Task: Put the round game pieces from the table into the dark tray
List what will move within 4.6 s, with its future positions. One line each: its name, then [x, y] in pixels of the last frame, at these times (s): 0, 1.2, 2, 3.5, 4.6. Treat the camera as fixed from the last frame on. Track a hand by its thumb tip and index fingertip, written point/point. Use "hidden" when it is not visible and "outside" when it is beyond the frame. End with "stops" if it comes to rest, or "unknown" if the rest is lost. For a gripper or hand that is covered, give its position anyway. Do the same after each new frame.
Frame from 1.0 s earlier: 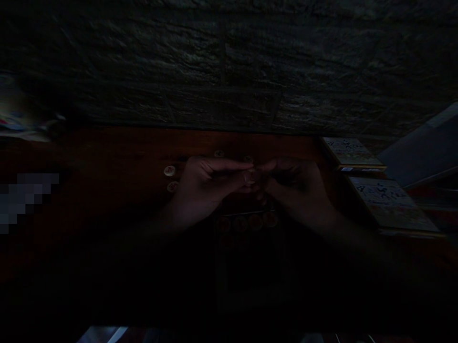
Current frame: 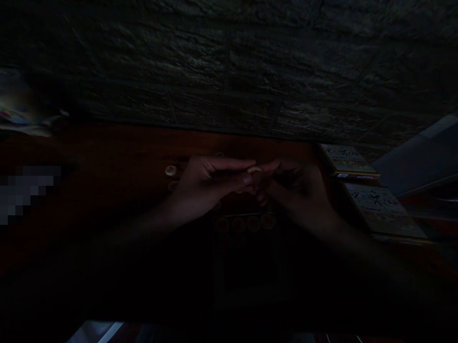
left hand: [259, 178]/[258, 163] [257, 173]/[258, 169] [257, 174]/[256, 164] [256, 175]/[256, 164] [256, 180]/[247, 173]
right hand: [249, 180]/[254, 180] [251, 180]/[255, 184] [256, 172]/[256, 181] [256, 171]/[253, 165] [244, 186]/[248, 170]

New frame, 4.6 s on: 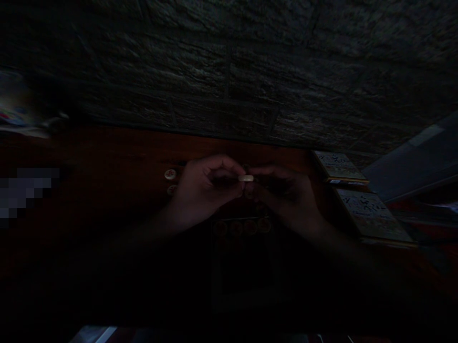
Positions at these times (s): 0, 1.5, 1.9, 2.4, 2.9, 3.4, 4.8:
left hand: [253, 185]/[245, 178] [250, 185]/[248, 179] [248, 186]/[250, 178] [249, 184]/[247, 179] [249, 185]/[249, 178] [250, 181]/[247, 172] [254, 181]/[255, 173]

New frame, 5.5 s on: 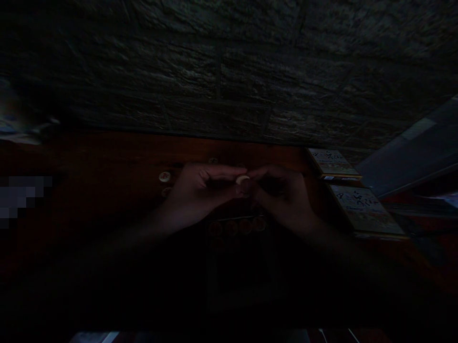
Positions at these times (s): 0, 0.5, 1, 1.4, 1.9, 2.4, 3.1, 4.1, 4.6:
round wooden game piece with red character: [243, 181] [243, 182] [244, 177] [245, 180] [241, 177] [240, 180] [242, 185] [235, 240] hidden
left hand: [248, 189]/[251, 173] [251, 192]/[254, 177] [248, 179]/[252, 167] [251, 182]/[246, 166] [250, 184]/[245, 161] [248, 181]/[244, 167] [235, 173]/[241, 170] [233, 181]/[239, 188] [222, 198]/[232, 202]
right hand: [239, 185]/[242, 184] [244, 178]/[249, 192] [244, 187]/[247, 182] [245, 186]/[244, 178] [239, 190]/[241, 175] [239, 193]/[240, 179] [240, 197]/[239, 187] [241, 248]/[229, 245] [241, 245]/[225, 237]

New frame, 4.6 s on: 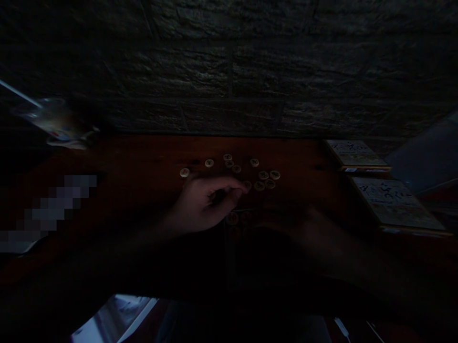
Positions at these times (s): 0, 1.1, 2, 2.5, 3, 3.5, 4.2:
round wooden game piece with red character: [247, 186] [247, 186] [247, 186] [247, 186] [247, 185] [216, 144] [220, 154]
left hand: [238, 190]/[247, 194] [234, 185]/[243, 188] [223, 170]/[228, 168] [229, 169]/[232, 167] [249, 188]/[250, 183] [222, 150]/[222, 146] [226, 150]/[225, 140]
right hand: [257, 234]/[241, 226] [263, 236]/[254, 236] [280, 173]/[275, 177] [280, 174]/[273, 178] [275, 174]/[269, 178] [277, 174]/[271, 178] [275, 169]/[270, 172]

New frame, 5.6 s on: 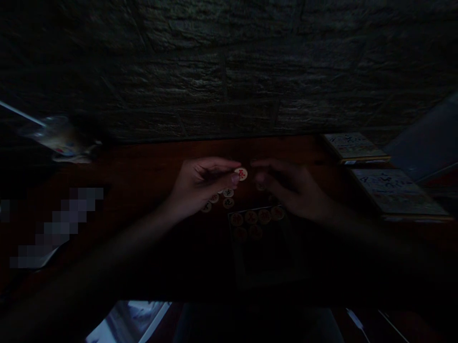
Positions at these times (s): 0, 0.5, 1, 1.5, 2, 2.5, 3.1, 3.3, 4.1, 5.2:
round wooden game piece with red character: [240, 173] [247, 180] [279, 153] [273, 155] [273, 158] [259, 175] [249, 182] [248, 182] [248, 187] [248, 189]
left hand: [243, 178]/[242, 166] [251, 189]/[252, 179] [220, 151]/[222, 157] [220, 154]/[222, 161] [224, 160]/[225, 166] [243, 182]/[245, 182] [247, 188]/[247, 183] [247, 189]/[248, 184] [252, 196]/[253, 184] [251, 193]/[254, 182]
right hand: [256, 176]/[247, 168] [248, 187]/[244, 184] [278, 144]/[278, 154] [267, 152]/[267, 152] [268, 154]/[267, 161] [256, 176]/[249, 170] [252, 189]/[246, 187] [252, 188]/[244, 187] [248, 190]/[248, 192] [247, 193]/[245, 192]

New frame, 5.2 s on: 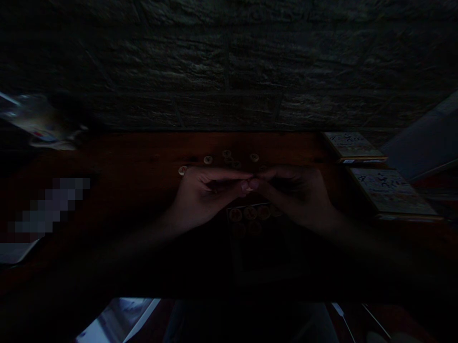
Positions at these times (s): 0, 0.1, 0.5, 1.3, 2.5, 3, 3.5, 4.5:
left hand: [252, 188]/[255, 178] [252, 188]/[255, 178] [253, 190]/[255, 175] [256, 191]/[258, 171] [256, 187]/[256, 178] [258, 200]/[262, 179] [260, 194]/[259, 173] [254, 184]/[254, 168]
right hand: [248, 189]/[245, 188] [248, 189]/[245, 187] [251, 188]/[248, 185] [246, 194]/[250, 178] [247, 187]/[251, 189] [245, 194]/[256, 186] [248, 189]/[253, 184] [252, 181]/[250, 176]

